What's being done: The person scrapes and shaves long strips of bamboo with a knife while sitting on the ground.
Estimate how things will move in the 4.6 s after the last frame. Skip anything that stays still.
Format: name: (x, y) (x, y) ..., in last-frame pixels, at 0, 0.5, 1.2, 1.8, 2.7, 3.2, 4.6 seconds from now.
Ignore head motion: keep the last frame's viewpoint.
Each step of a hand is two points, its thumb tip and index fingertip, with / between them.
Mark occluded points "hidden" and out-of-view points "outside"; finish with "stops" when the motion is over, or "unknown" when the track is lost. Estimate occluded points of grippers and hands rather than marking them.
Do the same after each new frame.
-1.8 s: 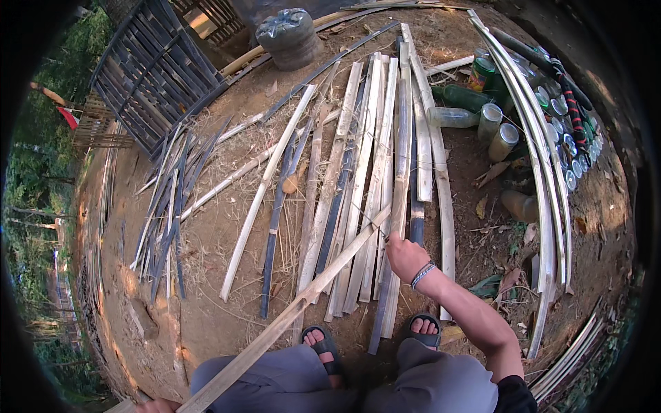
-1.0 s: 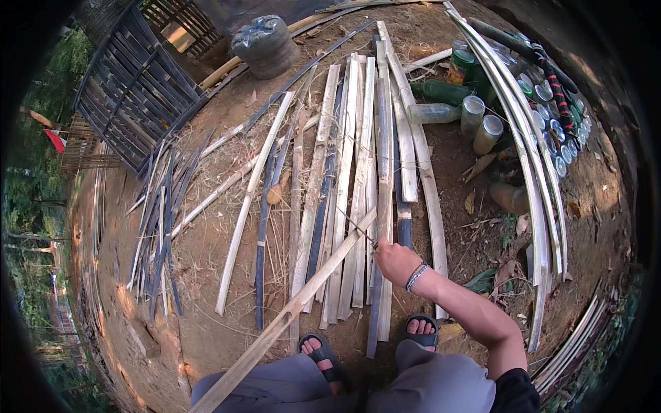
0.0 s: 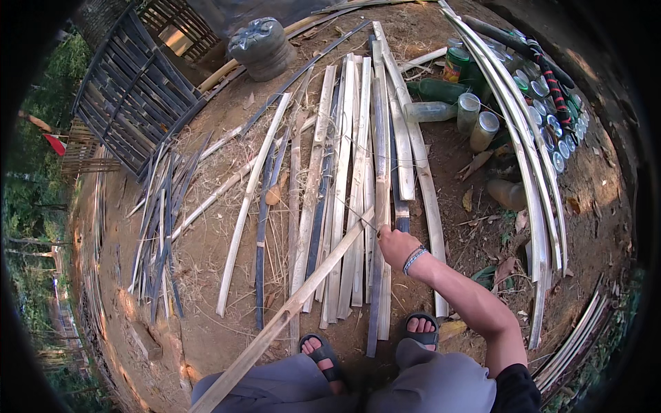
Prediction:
knife with yellow handle: (370, 225) (369, 227) (356, 249) (358, 248) (325, 276) (315, 293) (343, 253)
long pale bamboo strip with a knot: (291, 307) (291, 307) (288, 307) (289, 307) (277, 307) (274, 307) (268, 303)
right hand: (390, 236)/(392, 236) (381, 248)/(389, 247) (365, 269)/(374, 267) (368, 278)/(376, 273) (352, 292)/(358, 284) (348, 299)/(353, 292) (365, 268)/(369, 264)

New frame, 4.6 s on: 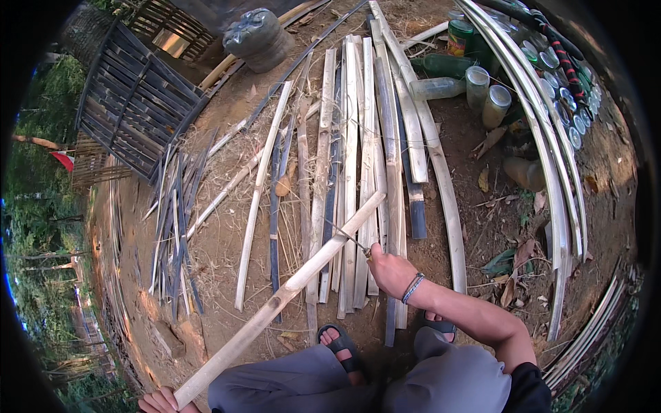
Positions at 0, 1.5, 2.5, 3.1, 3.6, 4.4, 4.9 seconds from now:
knife with yellow handle: (355, 242) (376, 212) (323, 277) (367, 223) (333, 261) (372, 213) (362, 222)
long pale bamboo strip with a knot: (280, 298) (276, 287) (282, 297) (282, 292) (278, 292) (274, 283) (274, 285)
left hand: outside (130, 384)/(148, 392) outside (130, 404)/outside (125, 394)/(151, 403) (128, 383)/(149, 392) (124, 393)/(127, 378)
right hand: (379, 256)/(383, 252) (396, 233)/(399, 229) (347, 287)/(357, 282) (375, 240)/(383, 237) (351, 269)/(360, 263) (389, 228)/(391, 225) (380, 238)/(383, 235)

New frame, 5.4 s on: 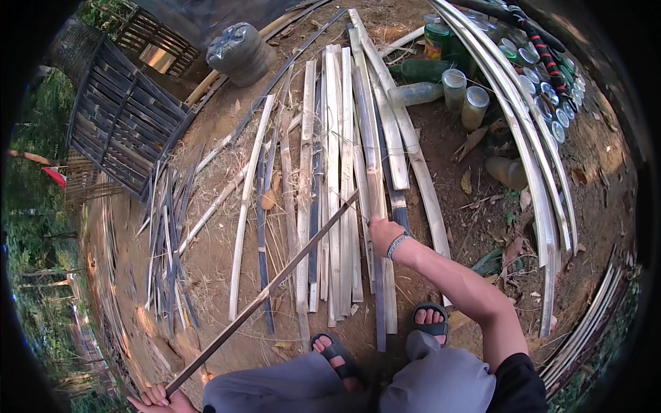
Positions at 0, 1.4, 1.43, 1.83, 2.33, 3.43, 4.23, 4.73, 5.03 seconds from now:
knife with yellow handle: (362, 216) (335, 243) (350, 227) (375, 207) (331, 266) (326, 270) (343, 227) (315, 262) (319, 257)
left hand: (128, 398)/(142, 397) (132, 407)/outside (131, 405)/outside (131, 412)/outside outside outside outside outside outside
right hand: (377, 230)/(380, 229) (355, 260)/(360, 253) (364, 250)/(369, 243) (378, 231)/(383, 227) (347, 278)/(357, 271) (339, 288)/(351, 281) (354, 255)/(361, 251) (334, 277)/(342, 269) (337, 274)/(346, 267)

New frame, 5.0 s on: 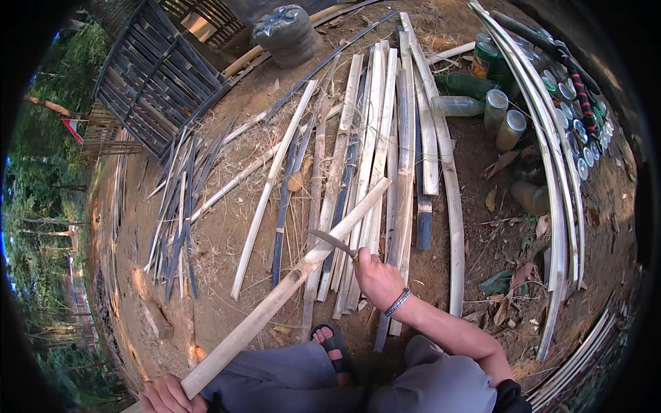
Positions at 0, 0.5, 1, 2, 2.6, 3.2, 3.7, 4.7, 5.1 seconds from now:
knife with yellow handle: (342, 246) (340, 249) (346, 238) (346, 237) (355, 218) (395, 202) (359, 232) (447, 239) (462, 261)
long pale bamboo strip with a knot: (296, 276) (296, 271) (297, 271) (296, 269) (290, 266) (287, 266) (265, 288) (180, 289) (238, 267)
left hand: outside outside outside outside (129, 403)/(156, 407) (128, 380)/(153, 393) (131, 379)/(155, 393) (142, 389)/(139, 369) (227, 345)/(238, 328)
right hand: (357, 266)/(367, 261) (364, 262)/(370, 259) (371, 252)/(376, 250) (375, 251)/(377, 249) (380, 236)/(382, 234) (400, 223)/(404, 220) (396, 248)/(394, 219) (461, 262)/(466, 238) (485, 268)/(481, 242)

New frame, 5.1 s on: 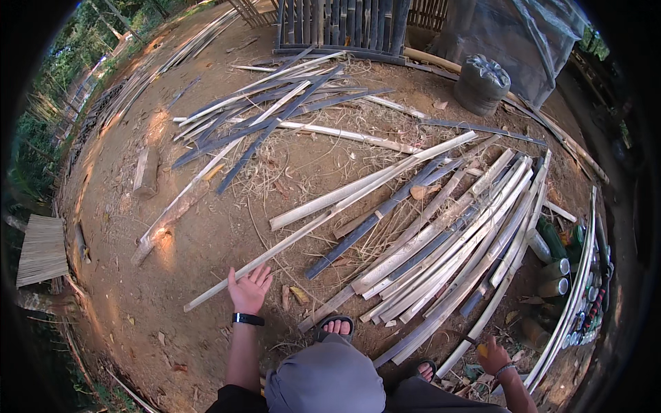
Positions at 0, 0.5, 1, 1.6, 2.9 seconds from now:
shorter tan bamboo strip: (401, 196) (401, 196) (404, 194) (425, 186) (423, 210)
left hand: (229, 269)/(252, 260) (300, 279)/(294, 269) (347, 236)/(345, 225) (337, 239)/(335, 238) (346, 277)/(341, 258)
right hand: (481, 355)/(490, 337) (490, 343)/(493, 337) (485, 342)/(489, 335) (481, 342)/(484, 335) (478, 345)/(481, 339)

